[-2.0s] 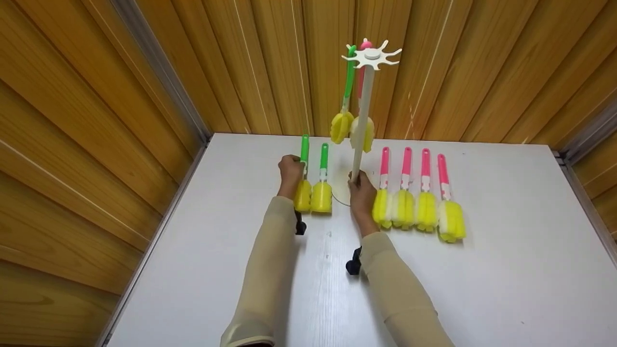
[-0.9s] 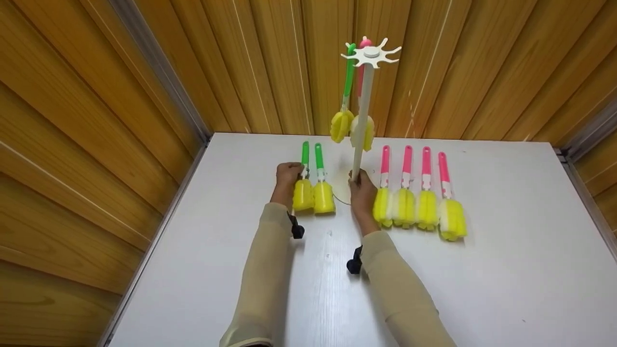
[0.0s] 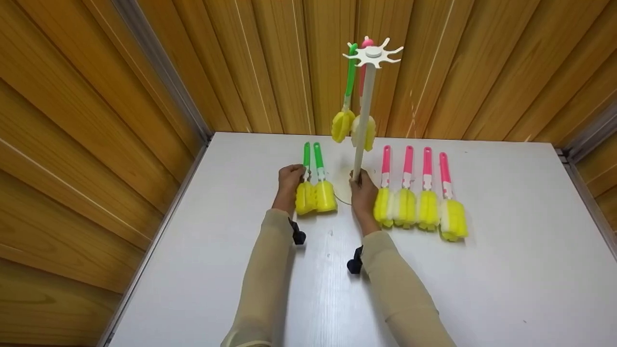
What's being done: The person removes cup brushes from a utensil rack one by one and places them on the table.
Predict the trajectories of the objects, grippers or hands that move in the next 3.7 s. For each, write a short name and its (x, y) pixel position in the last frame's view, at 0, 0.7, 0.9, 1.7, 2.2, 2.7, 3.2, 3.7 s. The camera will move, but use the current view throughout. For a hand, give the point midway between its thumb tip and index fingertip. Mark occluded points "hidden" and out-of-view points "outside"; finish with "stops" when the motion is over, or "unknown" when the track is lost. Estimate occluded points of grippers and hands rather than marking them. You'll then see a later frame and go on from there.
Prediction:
left hand: (309, 169) (305, 166) (309, 167) (316, 167) (317, 165) (328, 124) (354, 93) (356, 99)

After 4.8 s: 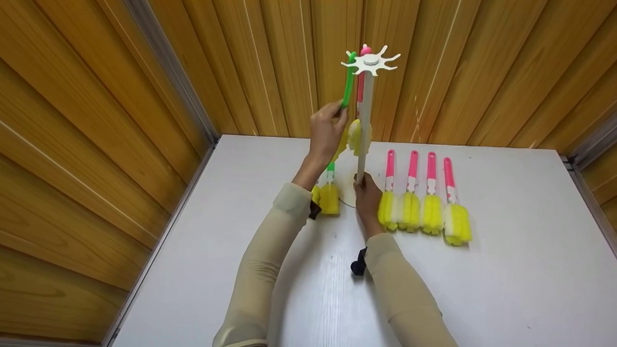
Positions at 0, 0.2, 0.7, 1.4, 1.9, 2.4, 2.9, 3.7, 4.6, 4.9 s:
green-handled yellow sponge brush: (344, 109) (344, 110) (337, 112) (332, 113) (329, 110) (325, 108) (313, 116) (294, 136) (285, 160) (284, 165)
left hand: (353, 109) (353, 112) (346, 111) (341, 113) (338, 109) (333, 107) (322, 113) (302, 131) (294, 152) (292, 158)

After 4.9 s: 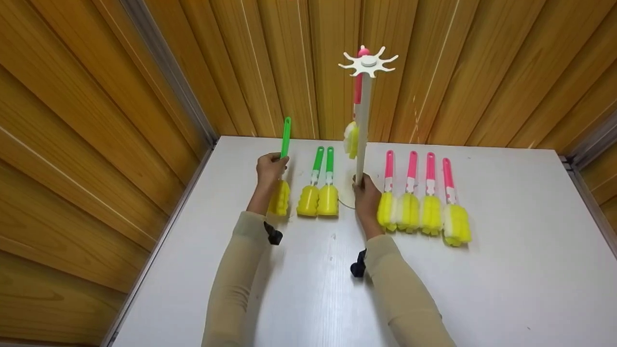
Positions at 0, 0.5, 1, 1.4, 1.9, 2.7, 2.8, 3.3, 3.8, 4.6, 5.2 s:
green-handled yellow sponge brush: (282, 167) (282, 169) (287, 168) (290, 169) (293, 172) (298, 176) stops
left hand: (291, 160) (288, 163) (292, 160) (295, 162) (296, 165) (301, 169) (302, 170) (301, 171) (299, 173) (301, 172) (321, 157)

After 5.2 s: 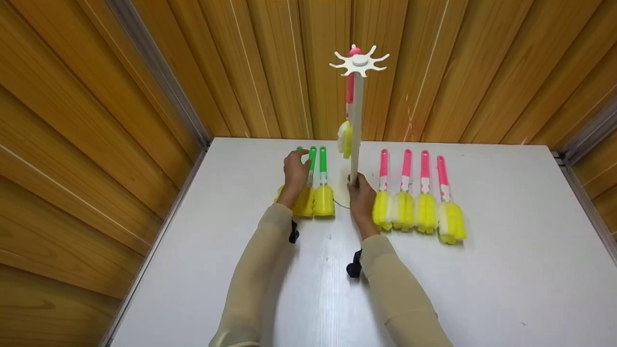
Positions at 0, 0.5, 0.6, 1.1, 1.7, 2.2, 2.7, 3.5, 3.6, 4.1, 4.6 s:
pink-handled yellow sponge brush: (349, 107) (349, 107) (349, 107) (349, 107) (350, 107) (349, 108) (344, 111) (338, 111) (340, 108) (327, 114) (313, 128)
left hand: (315, 157) (329, 142) (330, 140) (344, 122) (358, 99) (358, 102) (352, 106) (348, 104) (348, 100) (336, 105) (323, 120)

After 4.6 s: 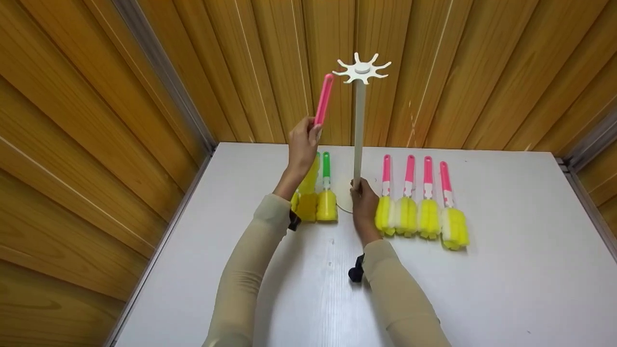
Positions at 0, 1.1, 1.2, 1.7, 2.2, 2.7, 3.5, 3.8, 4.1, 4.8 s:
pink-handled yellow sponge brush: (316, 134) (284, 158) (282, 160) (271, 168) (265, 171) (262, 171) (272, 175) (275, 176) (278, 180) (279, 183)
left hand: (326, 126) (292, 146) (291, 148) (279, 156) (271, 160) (267, 159) (279, 165) (283, 167) (286, 172) (288, 176)

